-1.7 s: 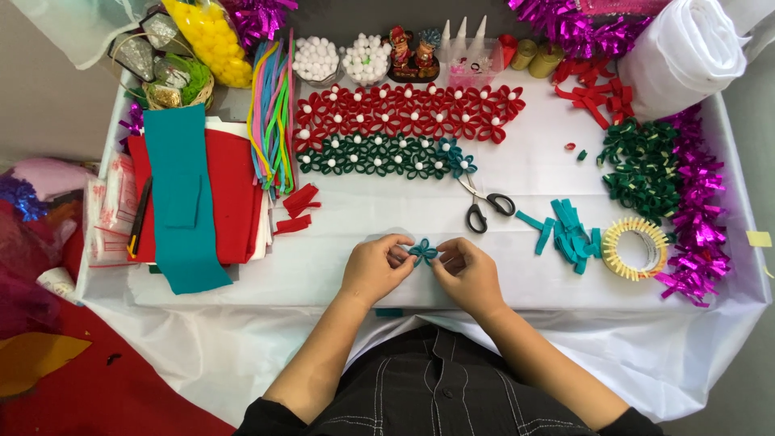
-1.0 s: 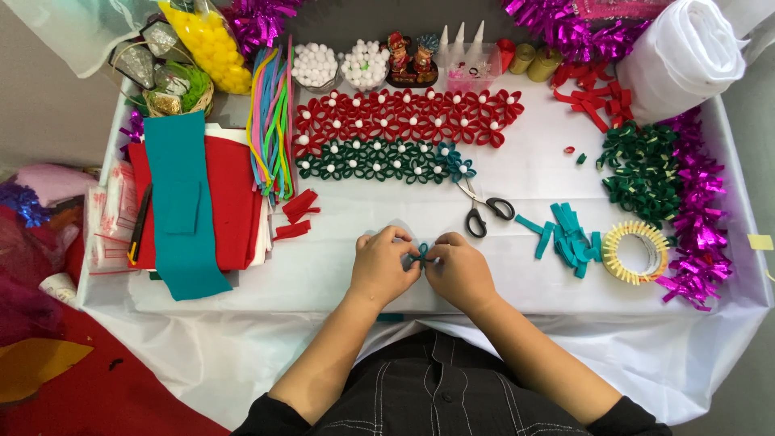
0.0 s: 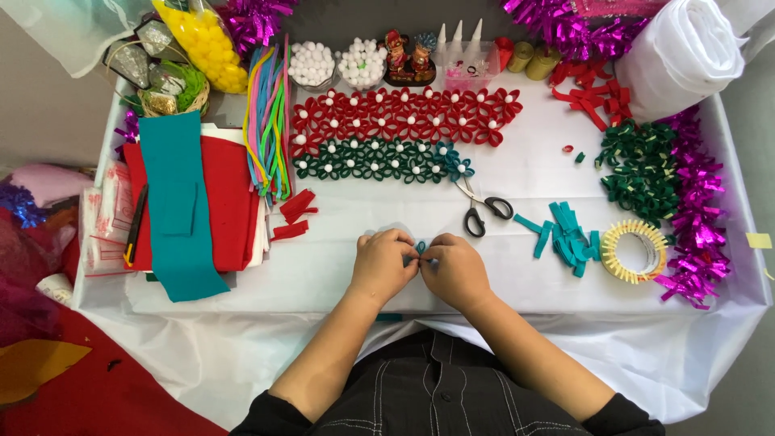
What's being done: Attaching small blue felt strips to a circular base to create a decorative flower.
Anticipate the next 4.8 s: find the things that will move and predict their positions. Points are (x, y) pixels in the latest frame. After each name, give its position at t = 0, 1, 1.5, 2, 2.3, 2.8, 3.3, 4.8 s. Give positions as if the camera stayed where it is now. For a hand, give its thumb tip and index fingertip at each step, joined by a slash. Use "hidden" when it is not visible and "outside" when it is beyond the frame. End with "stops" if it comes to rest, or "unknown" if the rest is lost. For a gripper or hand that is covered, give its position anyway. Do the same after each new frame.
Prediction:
left hand: (414, 262)/(416, 256) (410, 270)/(413, 240) (413, 274)/(393, 249) (416, 270)/(397, 255) (417, 270)/(401, 257) (411, 264)/(406, 258) (411, 266)/(408, 258) (407, 267)/(409, 239)

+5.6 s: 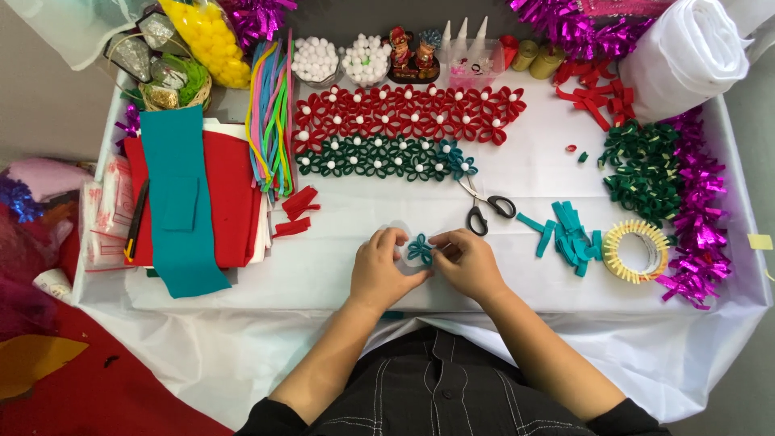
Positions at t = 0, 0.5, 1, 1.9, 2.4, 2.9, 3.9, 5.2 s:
left hand: (423, 273)/(407, 240) (426, 267)/(409, 258) (412, 255)/(409, 241) (416, 254)/(413, 244) (417, 253)/(415, 245) (417, 252)/(414, 245) (417, 249)/(416, 245) (400, 255)/(403, 230)

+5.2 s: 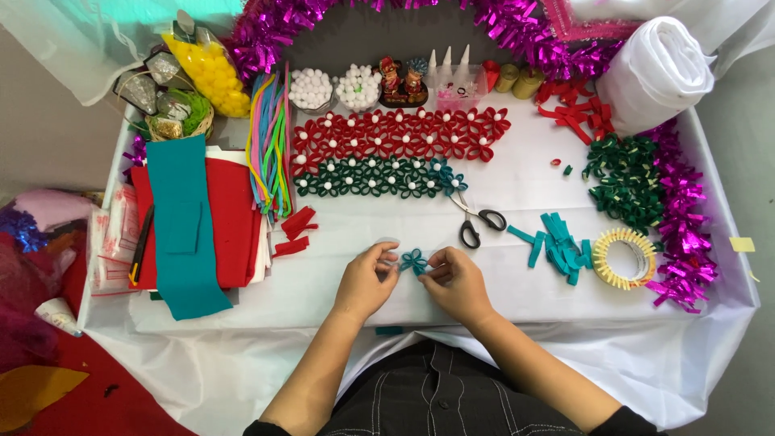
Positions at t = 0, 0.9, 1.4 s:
left hand: (395, 270)/(397, 245) (422, 274)/(405, 277) (411, 273)/(403, 269)
right hand: (424, 279)/(431, 265) (425, 259)/(418, 245) (421, 258)/(413, 247)

